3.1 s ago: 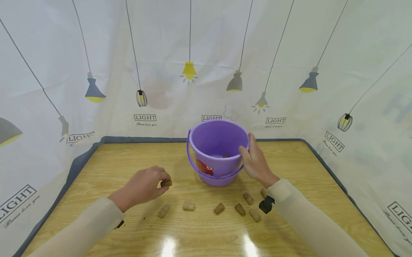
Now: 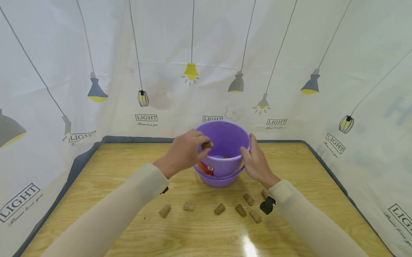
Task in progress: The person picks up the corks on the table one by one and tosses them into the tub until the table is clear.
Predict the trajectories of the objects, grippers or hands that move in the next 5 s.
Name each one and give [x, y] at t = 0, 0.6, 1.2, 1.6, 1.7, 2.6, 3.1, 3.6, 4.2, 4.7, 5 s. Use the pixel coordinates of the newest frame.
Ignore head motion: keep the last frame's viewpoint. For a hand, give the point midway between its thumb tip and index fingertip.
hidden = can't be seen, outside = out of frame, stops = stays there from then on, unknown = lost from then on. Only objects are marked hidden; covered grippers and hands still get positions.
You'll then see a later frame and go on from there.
dark brown cork: [207, 145] [214, 144] [217, 144] [218, 148] [218, 148] [220, 156] stops
left hand: [210, 148] [216, 146] [219, 147] [219, 143] [219, 143] [208, 143] [201, 146] [195, 150] [186, 156] [183, 160] [180, 165]

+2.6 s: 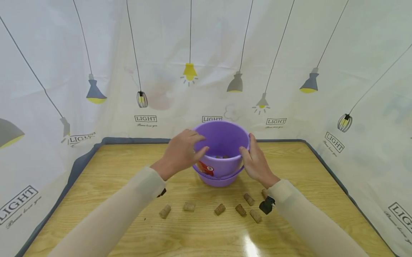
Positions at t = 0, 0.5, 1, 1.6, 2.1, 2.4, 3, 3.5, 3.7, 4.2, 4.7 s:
left hand: [207, 144] [200, 147] [194, 150] [185, 156] [182, 161] [179, 166] [173, 178] [171, 190] [171, 195] [167, 203] [165, 205]

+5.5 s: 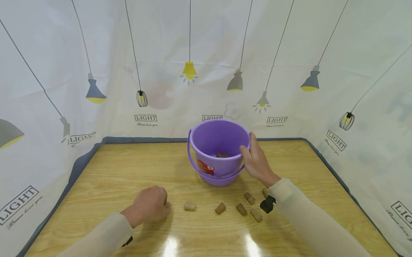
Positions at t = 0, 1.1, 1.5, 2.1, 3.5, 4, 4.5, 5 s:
tan cork: [167, 207] [174, 185] [179, 177] [188, 163] [210, 145] [215, 144] [217, 145] hidden
left hand: [165, 202] [180, 183] [184, 177] [193, 164] [212, 147] [217, 145] [219, 146] [220, 144]

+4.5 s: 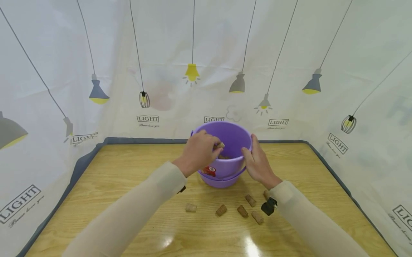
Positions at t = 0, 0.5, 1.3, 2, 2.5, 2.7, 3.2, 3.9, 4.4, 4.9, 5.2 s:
left hand: [221, 147] [222, 145] [216, 147] [206, 153] [203, 161] [201, 163] [196, 174] [196, 193] [194, 201] [191, 204] [190, 204]

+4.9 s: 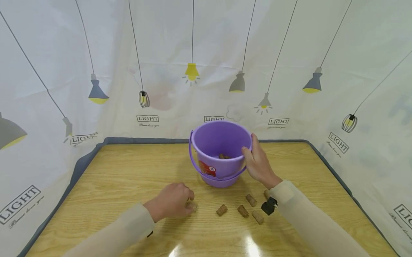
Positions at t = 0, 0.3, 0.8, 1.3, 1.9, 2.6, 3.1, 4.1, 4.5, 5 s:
pale beige cork: [191, 207] [191, 207] [192, 208] [192, 207] [190, 203] [193, 193] [200, 184] [210, 161] [213, 153] [218, 147]
left hand: [191, 204] [190, 204] [188, 204] [188, 204] [189, 201] [196, 193] [200, 185] [210, 163] [212, 155] [216, 149]

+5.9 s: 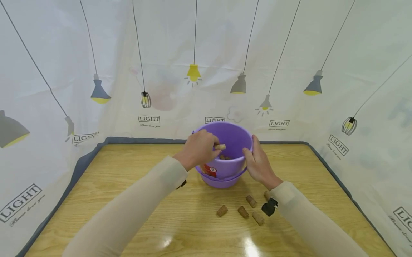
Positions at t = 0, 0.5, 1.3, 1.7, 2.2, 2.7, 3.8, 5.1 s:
left hand: [220, 150] [223, 147] [222, 151] [223, 156] [222, 163] [222, 172] [222, 195] [219, 211]

